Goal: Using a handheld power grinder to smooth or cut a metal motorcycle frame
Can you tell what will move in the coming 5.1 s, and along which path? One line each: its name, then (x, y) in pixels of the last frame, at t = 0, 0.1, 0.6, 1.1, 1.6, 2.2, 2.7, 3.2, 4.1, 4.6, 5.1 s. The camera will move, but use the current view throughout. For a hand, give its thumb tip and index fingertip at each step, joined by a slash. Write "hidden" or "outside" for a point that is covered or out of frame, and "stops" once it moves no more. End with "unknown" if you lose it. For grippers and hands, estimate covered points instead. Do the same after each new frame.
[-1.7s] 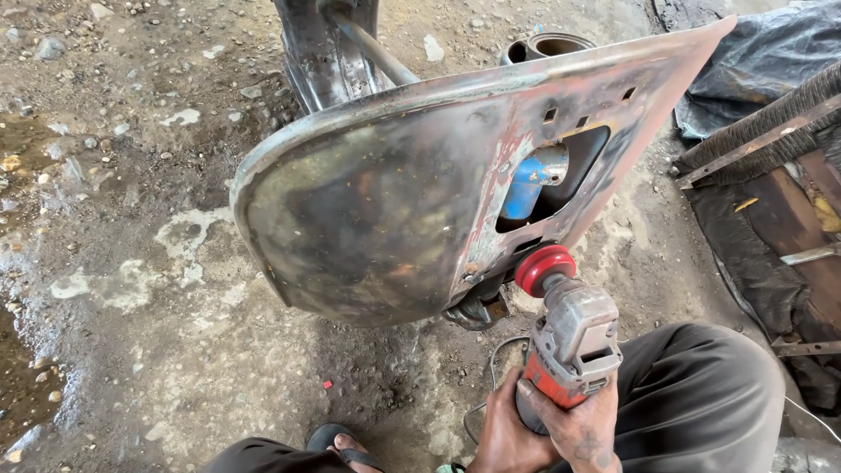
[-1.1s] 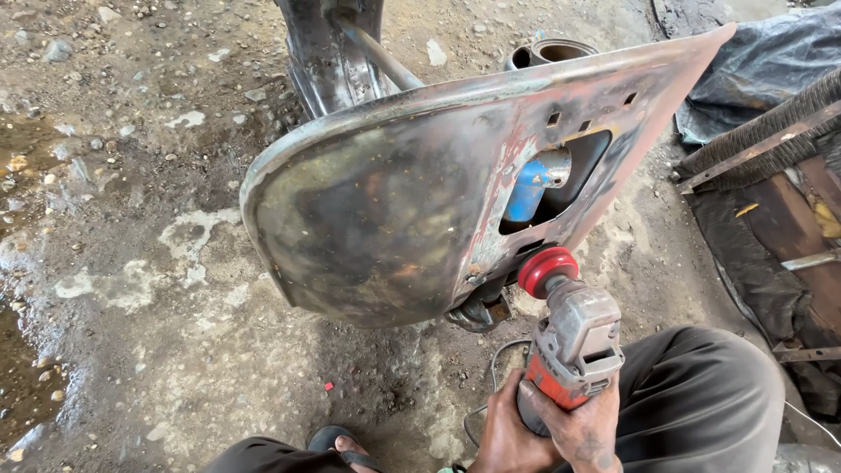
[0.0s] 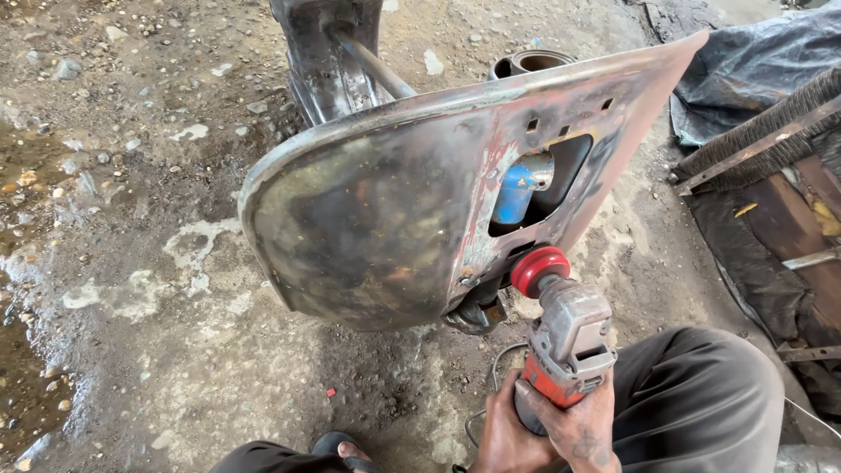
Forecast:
angle grinder with red cup brush: (565, 335) (563, 336) (563, 344) (615, 362) (604, 365) (594, 361) (557, 324) (553, 314) stops
left hand: (573, 428)/(546, 387) (576, 426)/(549, 389) (575, 431)/(541, 363) (624, 465)/(596, 407) (623, 465)/(590, 417) (620, 452)/(582, 396) (615, 396)/(601, 359) (609, 386)/(593, 347) (608, 384)/(589, 343) stops
right hand: (522, 385)/(576, 343) (520, 386)/(564, 345) (519, 390)/(552, 349) (566, 413)/(613, 363) (569, 421)/(576, 380) (565, 413)/(578, 380) (549, 382)/(576, 331) (545, 372)/(574, 328) (541, 371)/(574, 310) (541, 368)/(576, 320) (542, 371)/(576, 311)

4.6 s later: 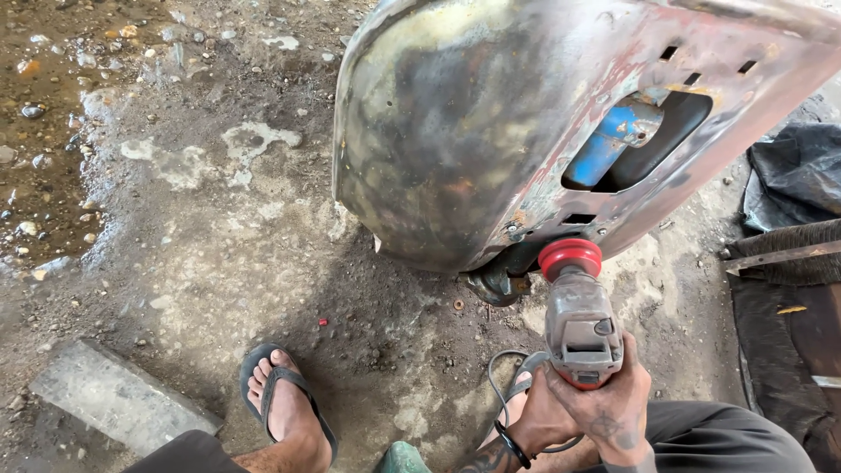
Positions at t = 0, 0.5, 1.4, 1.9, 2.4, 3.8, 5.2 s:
angle grinder with red cup brush: (580, 318) (580, 319) (582, 318) (604, 327) (597, 339) (580, 330) (575, 328)
left hand: (615, 403)/(605, 357) (616, 403)/(605, 357) (617, 408)/(604, 356) (621, 419)/(605, 365) (612, 426)/(595, 361) (612, 421)/(607, 380) (605, 413)/(604, 378)
right hand: (549, 369)/(600, 336) (550, 371)/(604, 327) (550, 370)/(602, 335) (561, 381)/(610, 348) (550, 385)/(588, 364) (541, 377)/(593, 329) (539, 374)/(582, 342)

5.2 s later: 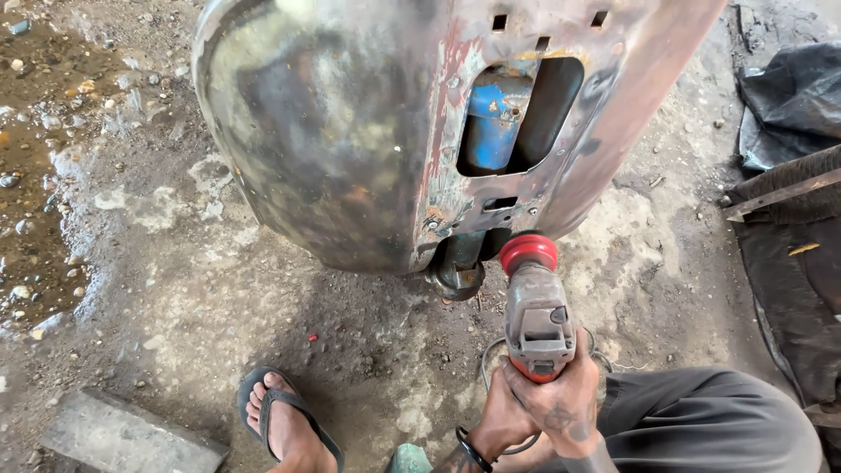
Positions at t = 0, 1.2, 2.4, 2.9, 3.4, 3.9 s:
angle grinder with red cup brush: (537, 311) (543, 313) (526, 317) (518, 312) (525, 312) (525, 311)
left hand: (571, 396)/(569, 360) (574, 395)/(573, 364) (525, 393)/(526, 342) (530, 392)/(538, 355) (541, 391)/(542, 349) (544, 388)/(545, 355)
right hand: (507, 363)/(551, 324) (512, 365)/(556, 323) (487, 360)/(530, 331) (482, 358)/(532, 324) (490, 359)/(539, 330) (493, 359)/(539, 323)

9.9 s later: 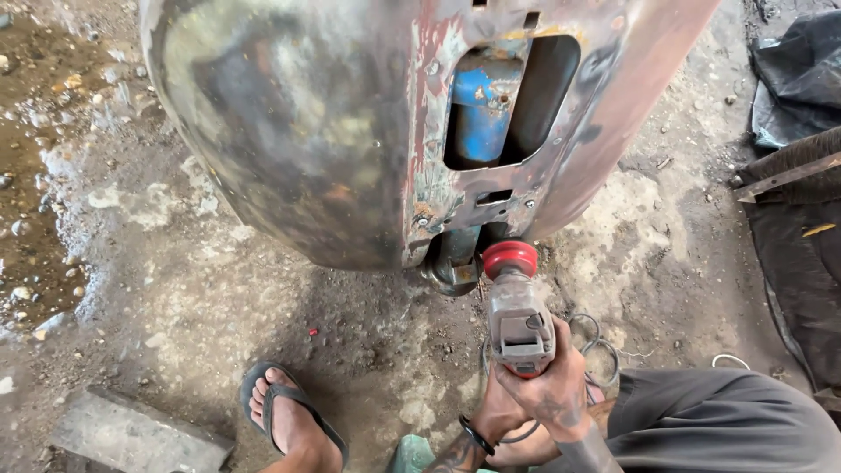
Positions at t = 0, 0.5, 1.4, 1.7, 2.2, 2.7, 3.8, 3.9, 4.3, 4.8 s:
angle grinder with red cup brush: (519, 314) (529, 310) (554, 315) (539, 323) (516, 315) (518, 314) (532, 310) (531, 309) (535, 307) (550, 306)
left hand: (560, 394)/(550, 346) (562, 395)/(549, 344) (563, 405)/(544, 347) (549, 415)/(527, 346) (541, 407)/(543, 385) (541, 405)/(536, 390) (545, 396)/(550, 357) (547, 398)/(549, 353) (549, 399)/(551, 354) (550, 394)/(552, 346)
right hand: (500, 363)/(539, 318) (502, 361)/(542, 329) (508, 363)/(539, 328) (495, 369)/(529, 328) (486, 365)/(525, 323) (489, 363)/(519, 331) (498, 359)/(537, 329) (498, 356)/(534, 330) (502, 356)/(539, 329) (508, 353)/(545, 323)

